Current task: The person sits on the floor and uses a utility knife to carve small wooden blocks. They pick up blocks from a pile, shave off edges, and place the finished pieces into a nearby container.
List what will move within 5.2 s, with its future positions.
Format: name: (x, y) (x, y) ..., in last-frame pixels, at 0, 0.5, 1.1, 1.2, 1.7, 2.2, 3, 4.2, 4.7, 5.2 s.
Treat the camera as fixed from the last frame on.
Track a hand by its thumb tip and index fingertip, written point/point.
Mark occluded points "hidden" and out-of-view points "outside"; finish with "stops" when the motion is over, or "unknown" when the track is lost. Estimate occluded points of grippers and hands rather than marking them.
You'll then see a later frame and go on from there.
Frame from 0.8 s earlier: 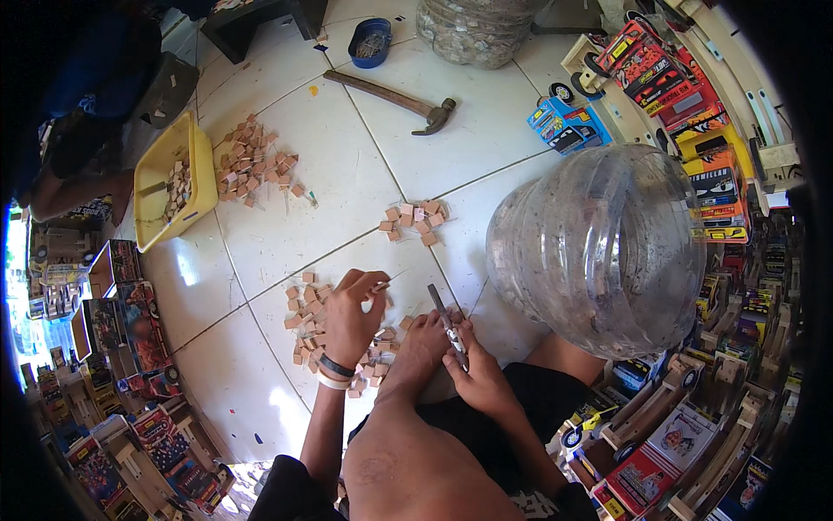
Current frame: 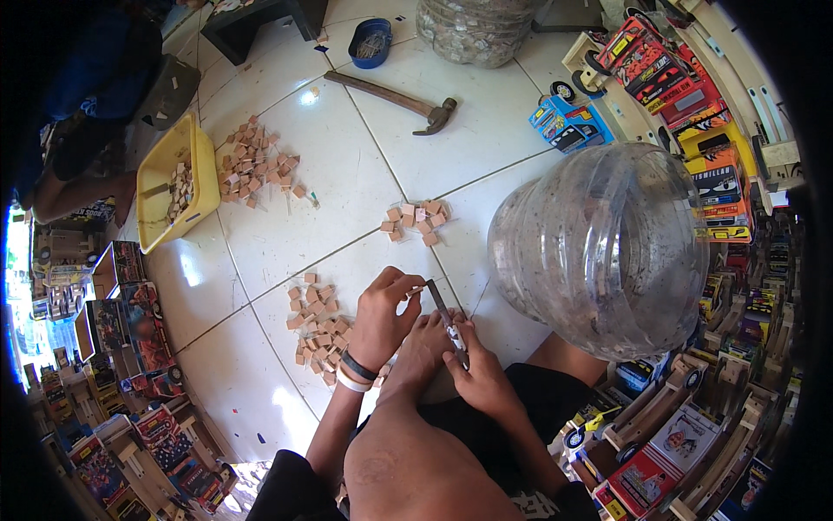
metal pliers with white handles: (448, 326) (447, 323) (435, 311) (441, 308) (449, 322) (447, 322) (452, 338) (452, 335) (462, 331) (473, 330)
small wooden block: (413, 290) (412, 286) (405, 271) (400, 270) (398, 279) (398, 276) (411, 268) (424, 292) (427, 293) hidden
left hand: (416, 297)/(422, 284) (415, 292)/(420, 278) (409, 273)/(407, 267) (401, 270)/(402, 271) (398, 275)/(404, 284) (396, 275)/(404, 277) (417, 273)/(425, 262) (426, 293)/(433, 290) (424, 299)/(428, 293) (407, 324)/(406, 312)
right hand: (445, 355)/(453, 321) (442, 353)/(450, 321) (442, 348)/(451, 301) (442, 340)/(455, 292) (450, 348)/(455, 301) (442, 351)/(450, 304) (461, 366)/(440, 356) (443, 366)/(435, 351) (448, 348)/(454, 336) (459, 346)/(461, 334)

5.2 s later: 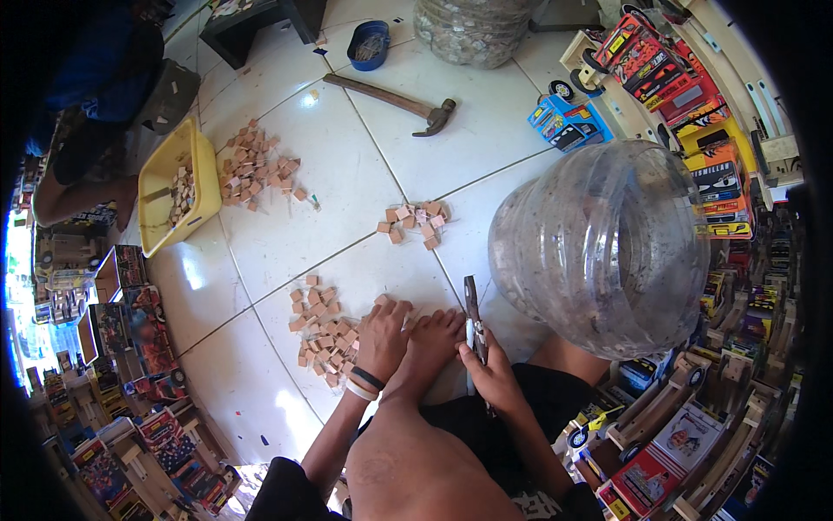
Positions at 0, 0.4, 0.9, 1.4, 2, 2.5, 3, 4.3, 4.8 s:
metal pliers with white handles: (475, 331) (466, 329) (455, 332) (453, 330) (451, 335) (446, 321) (454, 324) (445, 344) (447, 344)
small wooden block: hidden hidden (416, 299) (416, 297) (418, 282) (413, 273) (409, 281) (411, 288) (415, 286)
left hand: (409, 325)/(407, 314) (409, 323)/(410, 314) (417, 304)/(422, 292) (418, 302)/(425, 288) (425, 286)/(429, 275) (414, 276)/(416, 273) (409, 278)/(417, 286) (420, 294)/(431, 291) (417, 291)/(428, 284)
right hand: (461, 347)/(463, 335) (454, 349)/(458, 331) (455, 361)/(467, 323) (452, 358)/(461, 318) (439, 367)/(432, 339) (450, 348)/(459, 306) (454, 353)/(458, 309) (448, 373)/(428, 352) (456, 370)/(429, 348)

